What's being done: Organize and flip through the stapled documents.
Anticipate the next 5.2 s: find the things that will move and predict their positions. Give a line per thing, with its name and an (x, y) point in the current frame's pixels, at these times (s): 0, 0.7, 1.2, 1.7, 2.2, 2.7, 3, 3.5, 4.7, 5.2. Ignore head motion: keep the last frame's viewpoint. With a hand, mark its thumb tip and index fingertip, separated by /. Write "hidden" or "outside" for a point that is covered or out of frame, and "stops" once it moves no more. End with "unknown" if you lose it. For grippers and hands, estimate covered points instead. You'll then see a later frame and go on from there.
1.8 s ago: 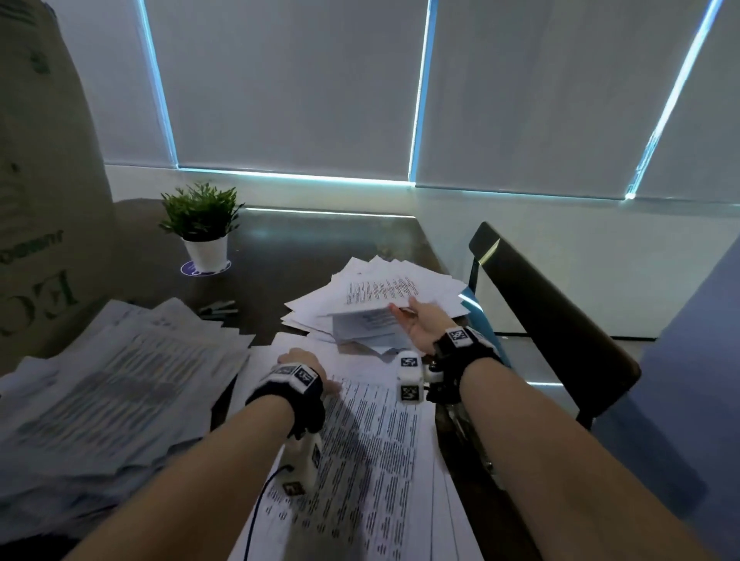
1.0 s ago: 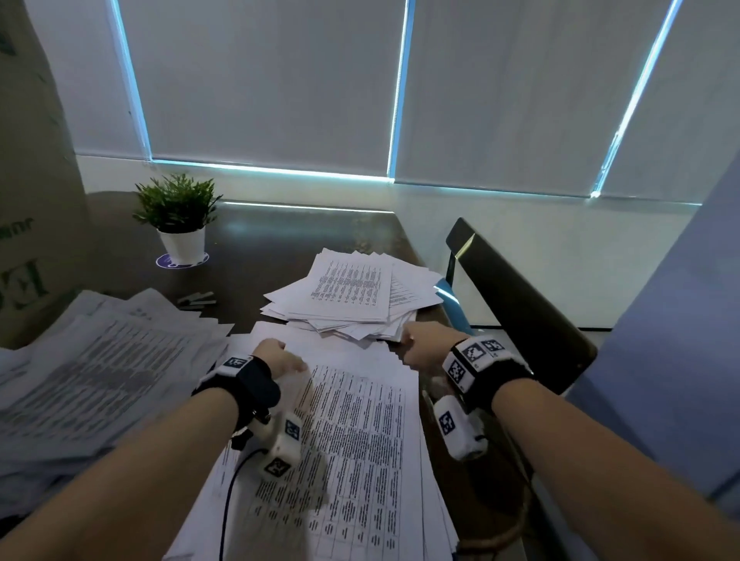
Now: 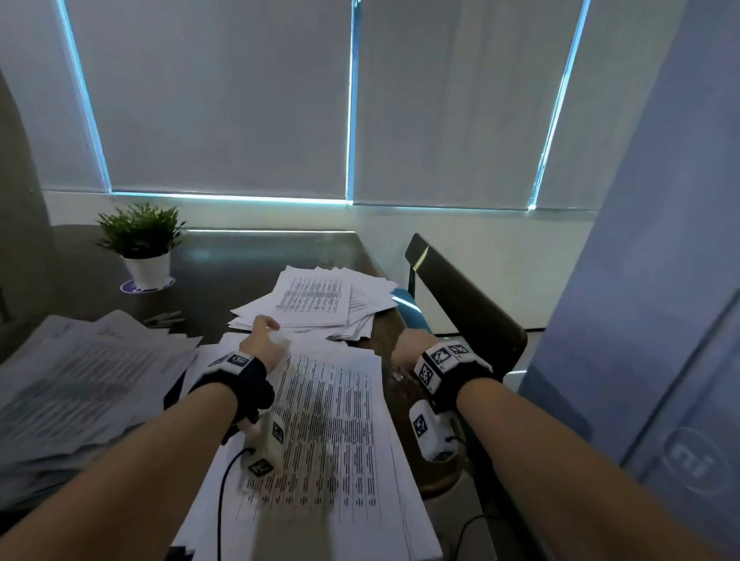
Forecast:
metal stapler: (407, 382) (322, 377) (313, 372) (331, 375) (342, 368) (375, 356) (373, 335) stops
stapled printed document: (318, 430) (321, 443) (321, 443) (321, 443) (321, 443) (322, 440) (323, 441) (309, 413) (328, 290) (306, 298)
left hand: (286, 342)/(276, 333) (324, 405)/(299, 361) (328, 404)/(302, 361) (326, 406)/(301, 360) (324, 406)/(298, 361) (293, 395)/(258, 384) (295, 403)/(277, 394) (268, 362)/(264, 360) (252, 324)/(251, 321) (253, 285)/(263, 285)
right hand: (398, 364)/(404, 366) (329, 371)/(317, 356) (327, 376)/(318, 372) (333, 370)/(320, 370) (346, 360)/(332, 358) (372, 352)/(372, 352) (319, 392)/(329, 357) (327, 342)/(338, 341) (369, 301)/(362, 304) (346, 290)/(341, 299)

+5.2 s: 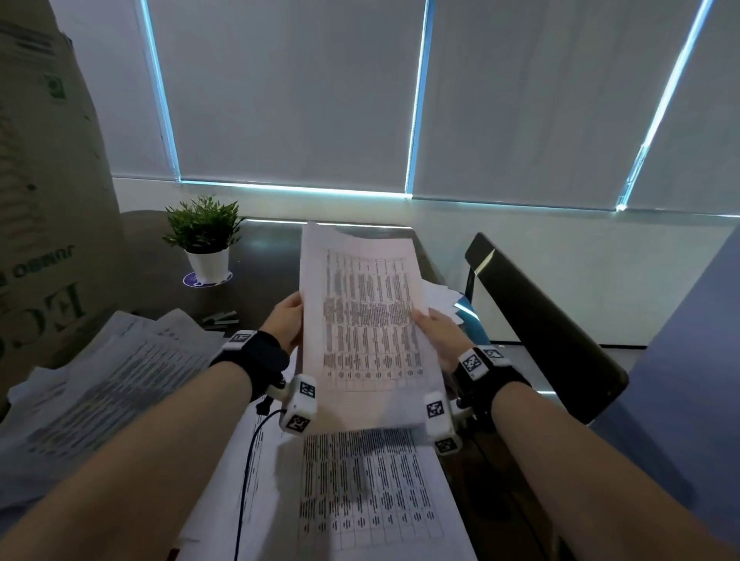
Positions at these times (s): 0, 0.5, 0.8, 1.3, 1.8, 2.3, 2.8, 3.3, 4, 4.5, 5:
metal stapler: (455, 391) (455, 391) (455, 391) (455, 391) (453, 398) (451, 404) (392, 419) (376, 416) (390, 420) (405, 412) (460, 426)
stapled printed document: (367, 318) (357, 360) (354, 294) (368, 291) (364, 305) stops
stapled printed document: (361, 457) (361, 457) (361, 457) (361, 457) (361, 457) (374, 480) (377, 477) (377, 477) (377, 477) (377, 477) (378, 484)
left hand: (310, 299)/(321, 299) (311, 364)/(313, 358) (308, 297)/(309, 289) (306, 302)/(302, 310) (335, 395)/(325, 367) (354, 410)/(358, 378) (371, 440)/(348, 380) (370, 439)/(346, 380) (372, 441)/(340, 375) (375, 442)/(340, 378) (312, 424)/(288, 418)
right hand: (412, 311)/(404, 318) (392, 356)/(404, 335) (398, 327)/(417, 328) (407, 317)/(406, 319) (412, 324)/(410, 327) (451, 391)/(446, 379) (387, 399)/(372, 383) (375, 402)/(358, 382) (386, 393)/(366, 388) (396, 392)/(378, 382) (440, 390)/(427, 377)

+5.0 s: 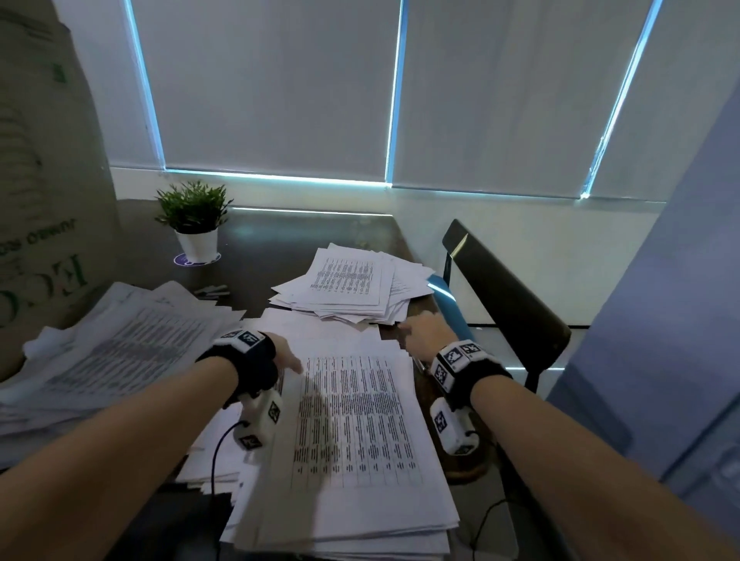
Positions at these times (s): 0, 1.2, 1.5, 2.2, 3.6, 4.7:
metal stapler: (421, 362) hidden hidden (444, 388) (428, 359) (347, 350)
stapled printed document: (353, 411) (350, 299) (356, 277) (339, 259) (348, 278) (348, 278)
left hand: (297, 367)/(276, 365) (295, 294)/(301, 290) (298, 289)/(294, 287) (298, 280)/(297, 283) (338, 367)/(311, 341) (351, 380)/(312, 334)
right hand: (406, 337)/(396, 329) (387, 306)/(387, 305) (389, 288)/(390, 290) (383, 299)/(381, 299) (424, 350)/(421, 337) (345, 341)/(336, 330)

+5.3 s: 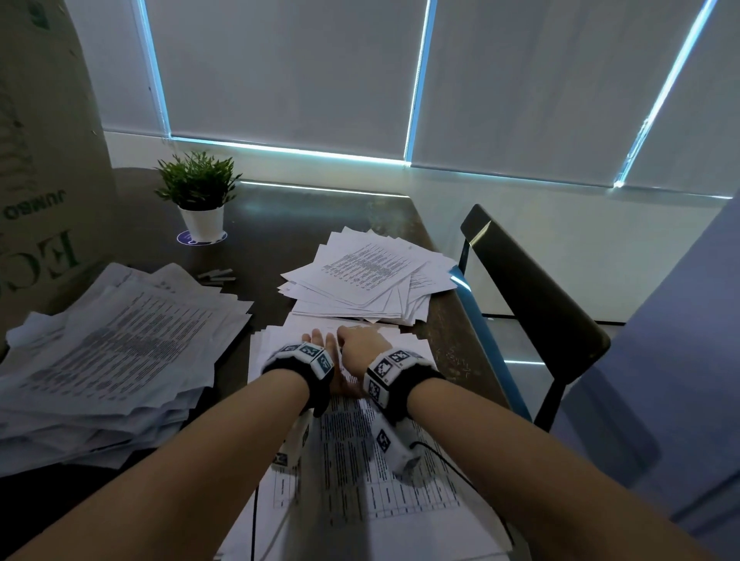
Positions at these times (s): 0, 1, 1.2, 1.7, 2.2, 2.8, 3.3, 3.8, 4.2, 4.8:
metal stapler: hidden (402, 369) (461, 376) (474, 377) stops
stapled printed document: (376, 445) (376, 445) (376, 445) (379, 438) (372, 432) (374, 433) (372, 428) (347, 358) (327, 293) (345, 268)
left hand: (354, 386)/(324, 332) (369, 395)/(323, 334) (374, 384)/(320, 359) (330, 382)/(308, 375) (336, 387)/(302, 351) (348, 380)/(318, 351) (335, 379)/(311, 371) (319, 337)/(313, 321) (302, 261)/(296, 265) (299, 354)/(271, 347)
right hand: (345, 340)/(346, 337) (393, 347)/(379, 345) (454, 351)/(436, 353) (390, 370)/(395, 346) (372, 397)/(400, 354) (375, 396)/(399, 354) (375, 396)/(399, 355) (398, 342)/(417, 312) (393, 336)/(393, 337) (392, 265)/(380, 270)

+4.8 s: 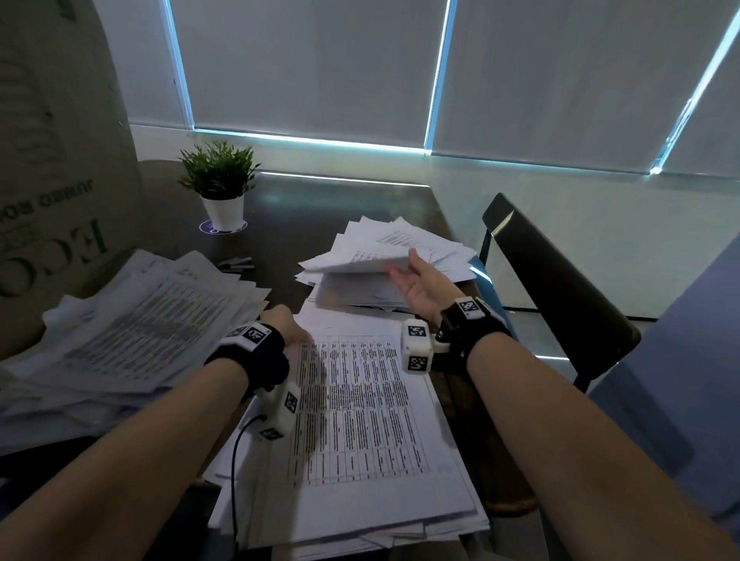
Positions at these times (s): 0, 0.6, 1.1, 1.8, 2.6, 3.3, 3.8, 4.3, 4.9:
metal stapler: (489, 367) (489, 367) (453, 368) (403, 370) (373, 378) (372, 376) (376, 381) (435, 365) hidden
stapled printed document: (361, 257) (363, 281) stops
stapled printed document: (354, 403) (361, 412) (389, 470) (382, 486) (382, 486) (382, 486) (382, 486) (382, 486) (390, 456)
left hand: (314, 341)/(287, 334) (317, 324)/(315, 313) (338, 335)/(355, 337) (397, 392)/(352, 337) (383, 397)/(368, 342) unknown
right hand: (409, 253)/(396, 258) (459, 340)/(465, 324) (467, 362)/(455, 352) (405, 335)/(396, 325) (383, 365)/(374, 340) (389, 364)/(378, 340) (387, 351)/(383, 353) (429, 343)/(422, 343) (441, 314)/(427, 318)

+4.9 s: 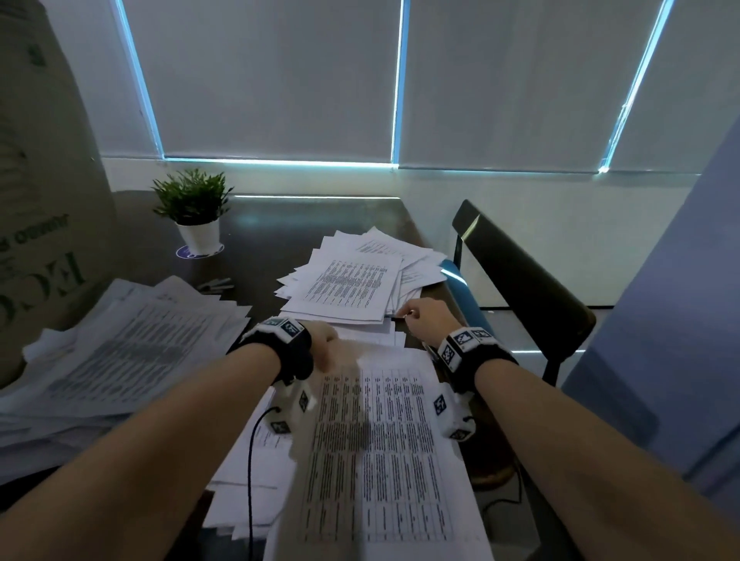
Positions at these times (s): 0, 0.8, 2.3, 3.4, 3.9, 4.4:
stapled printed document: (370, 440) (369, 257) (362, 262) (362, 262) (362, 262) hidden
stapled printed document: hidden (366, 436) (366, 436) (354, 469) (366, 359) (339, 255)
left hand: (327, 369)/(327, 358) (315, 278)/(311, 287) (328, 372)/(336, 364) (320, 383)/(320, 357) (339, 326)/(320, 322) (301, 255)/(296, 272)
right hand: (413, 313)/(401, 318) (395, 296)/(403, 303) (392, 317)/(390, 317) (392, 380)/(414, 365) (387, 281)/(392, 289) (389, 293)/(389, 301)

